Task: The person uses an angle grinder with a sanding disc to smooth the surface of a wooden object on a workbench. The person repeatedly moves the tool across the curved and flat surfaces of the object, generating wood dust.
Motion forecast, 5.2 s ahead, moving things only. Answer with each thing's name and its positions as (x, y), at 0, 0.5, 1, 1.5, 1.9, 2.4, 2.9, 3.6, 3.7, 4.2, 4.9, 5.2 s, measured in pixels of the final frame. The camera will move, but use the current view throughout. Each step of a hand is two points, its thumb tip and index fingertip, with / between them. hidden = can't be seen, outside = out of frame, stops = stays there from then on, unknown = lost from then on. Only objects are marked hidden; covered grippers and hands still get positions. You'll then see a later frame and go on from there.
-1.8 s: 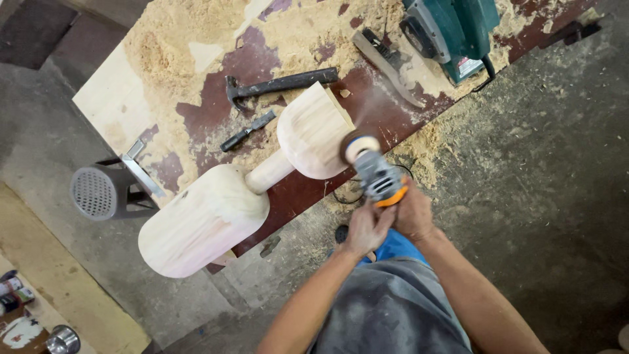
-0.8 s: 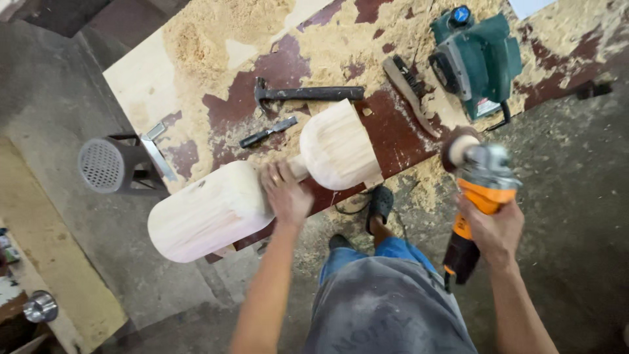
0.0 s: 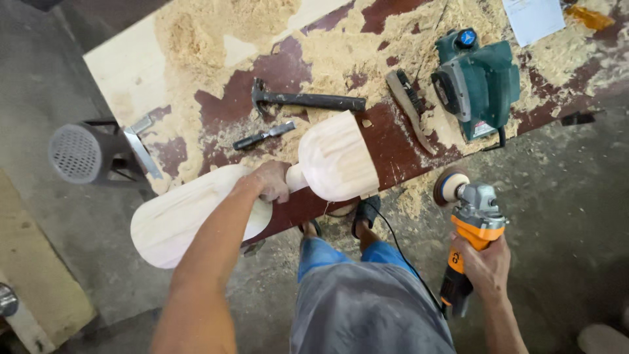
orange and grey angle grinder: (474, 233) (430, 200) (370, 187) (421, 178) (388, 167) (392, 189) (447, 187) (423, 197) (442, 195) (379, 213) (378, 223) (428, 203)
left hand: (280, 199)/(288, 182) (379, 230)/(384, 227) (375, 206)/(392, 198) (425, 202)/(441, 187) (390, 187)/(413, 191) (395, 213)/(406, 197) (444, 209)/(451, 203) (427, 222)/(440, 223) (441, 218)/(450, 218) (387, 237)/(389, 251) (390, 246)/(385, 264) (426, 230)/(416, 250)
right hand: (454, 235)/(470, 223) (405, 210)/(434, 200) (365, 206)/(393, 191) (404, 192)/(437, 184) (380, 187)/(409, 176) (394, 203)/(412, 194) (424, 200)/(459, 193) (408, 216)/(443, 201) (420, 210)/(458, 203) (373, 233)/(401, 208) (375, 243)/(403, 214) (411, 221)/(443, 209)

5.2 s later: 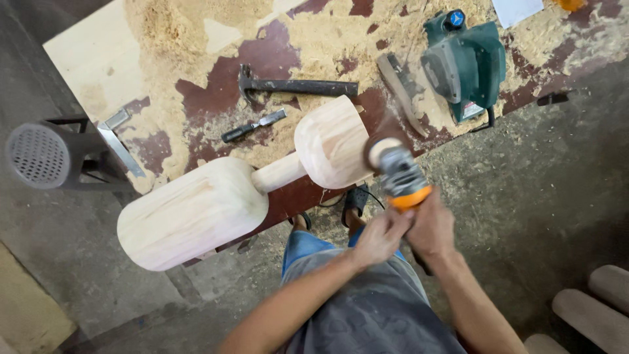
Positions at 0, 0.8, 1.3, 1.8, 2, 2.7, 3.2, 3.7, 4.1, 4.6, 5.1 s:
orange and grey angle grinder: (407, 191) (399, 203) (357, 223) (419, 201) (377, 218) (409, 211) (386, 205) (385, 206) (258, 215) (169, 222) (174, 221)
left hand: (407, 217)/(399, 238) (403, 228)/(394, 247) (371, 247)/(363, 259) (416, 228)/(402, 237) (388, 245)/(378, 256) (411, 238)/(403, 225) (396, 230)/(392, 223) (388, 229)/(401, 209) (270, 242)/(290, 224) (167, 238)/(196, 220) (170, 237)/(205, 220)
right hand: (391, 210)/(421, 196) (388, 222)/(417, 203) (359, 242)/(377, 212) (398, 218)/(430, 205) (373, 237)/(397, 214) (398, 225)/(423, 209) (386, 226)/(399, 211) (370, 220)/(403, 201) (230, 239)/(267, 219) (151, 244)/(186, 227) (158, 241)/(189, 222)

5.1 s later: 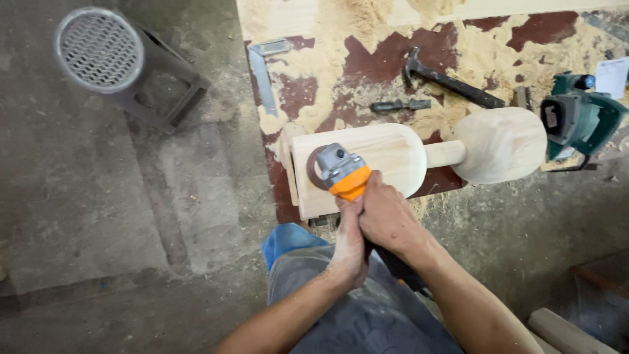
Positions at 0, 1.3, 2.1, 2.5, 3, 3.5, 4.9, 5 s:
orange and grey angle grinder: (351, 182) (361, 191) (346, 200) (336, 183) (460, 178) (335, 177) (386, 192) (418, 188)
left hand: (354, 198)/(369, 189) (368, 210)/(376, 198) (354, 225)/(359, 208) (341, 205)/(346, 189) (461, 195)/(461, 199) (341, 196)/(349, 184) (392, 226)/(397, 207) (422, 219)/(426, 203)
right hand: (340, 200)/(372, 187) (355, 208)/(382, 196) (340, 219)/(366, 204) (329, 202)/(360, 189) (438, 189)/(471, 192) (323, 196)/(357, 183) (377, 208)/(402, 196) (405, 201)/(432, 191)

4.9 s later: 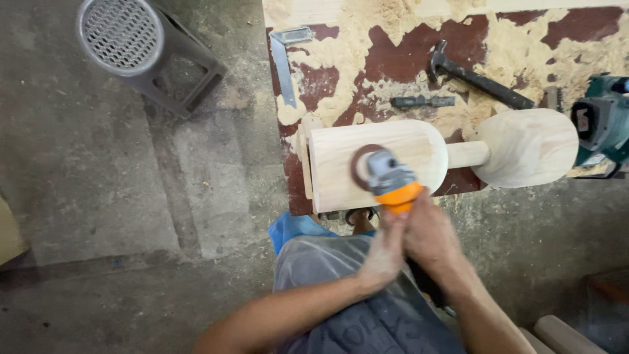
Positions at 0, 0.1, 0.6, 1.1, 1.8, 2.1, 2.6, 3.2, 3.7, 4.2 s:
orange and grey angle grinder: (398, 195) (431, 192) (390, 203) (395, 206) (344, 211) (359, 207) (456, 203) (373, 186) (427, 200) (348, 215)
left hand: (403, 230)/(408, 210) (433, 224)/(438, 207) (394, 235)/(402, 236) (399, 230)/(405, 220) (352, 236)/(362, 231) (368, 238)/(373, 228) (453, 220)/(456, 219) (375, 212)/(380, 218) (426, 229)/(428, 214) (351, 237)/(360, 221)
right hand: (389, 211)/(414, 199) (418, 206)/(446, 196) (377, 223)/(402, 204) (385, 224)/(409, 209) (343, 237)/(363, 218) (355, 232)/(378, 216) (434, 213)/(460, 212) (377, 202)/(393, 194) (432, 206)/(430, 203) (353, 229)/(366, 219)

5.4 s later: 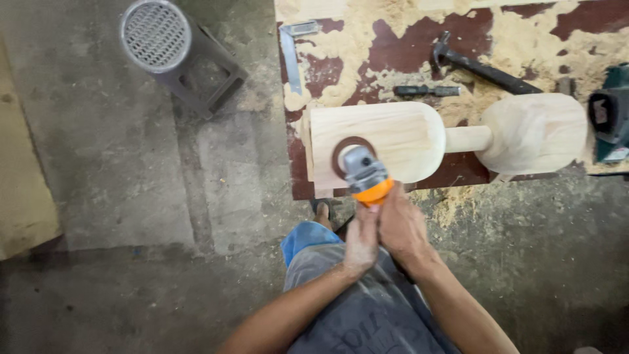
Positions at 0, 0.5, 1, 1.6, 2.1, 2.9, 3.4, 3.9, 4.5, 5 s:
orange and grey angle grinder: (371, 189) (468, 187) (344, 196) (452, 201) (339, 204) (364, 204) (397, 190) (378, 195) (413, 191) (379, 198)
left hand: (373, 207)/(384, 200) (460, 207)/(458, 204) (347, 215)/(355, 201) (441, 220)/(440, 209) (343, 222)/(353, 224) (369, 223)/(374, 224) (397, 214)/(401, 209) (382, 216)/(386, 222) (411, 212)/(417, 205) (385, 216)/(378, 227)
right hand: (373, 198)/(387, 191) (452, 195)/(469, 190) (349, 206)/(362, 191) (430, 209)/(456, 200) (344, 211)/(353, 198) (371, 218)/(379, 201) (401, 203)/(411, 193) (389, 205)/(394, 201) (421, 200)/(425, 196) (375, 215)/(396, 199)

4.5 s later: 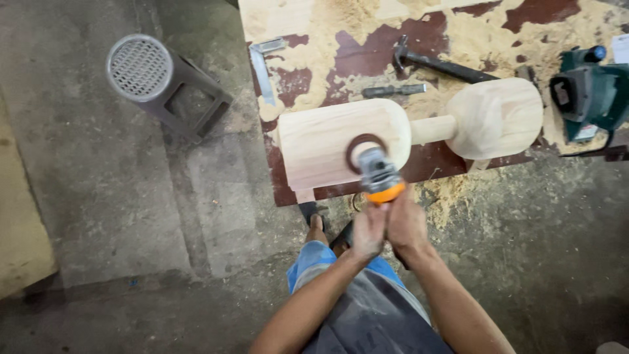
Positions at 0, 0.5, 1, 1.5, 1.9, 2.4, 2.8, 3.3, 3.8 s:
orange and grey angle grinder: (383, 188) (355, 199) (331, 199) (396, 194) (294, 206) (413, 195) (325, 203) (347, 198) (369, 192)
left hand: (383, 208)/(390, 202) (362, 216)/(359, 229) (337, 221)/(339, 208) (394, 215)/(388, 229) (304, 223)/(312, 223) (410, 213)/(404, 218) (330, 221)/(334, 217) (353, 215)/(355, 215) (373, 211)/(375, 218)
right hand: (390, 195)/(397, 192) (352, 215)/(371, 199) (339, 212)/(349, 195) (379, 206)/(403, 196) (307, 216)/(312, 198) (400, 205)/(418, 199) (338, 212)/(340, 206) (355, 212)/(364, 197) (376, 203)/(385, 197)

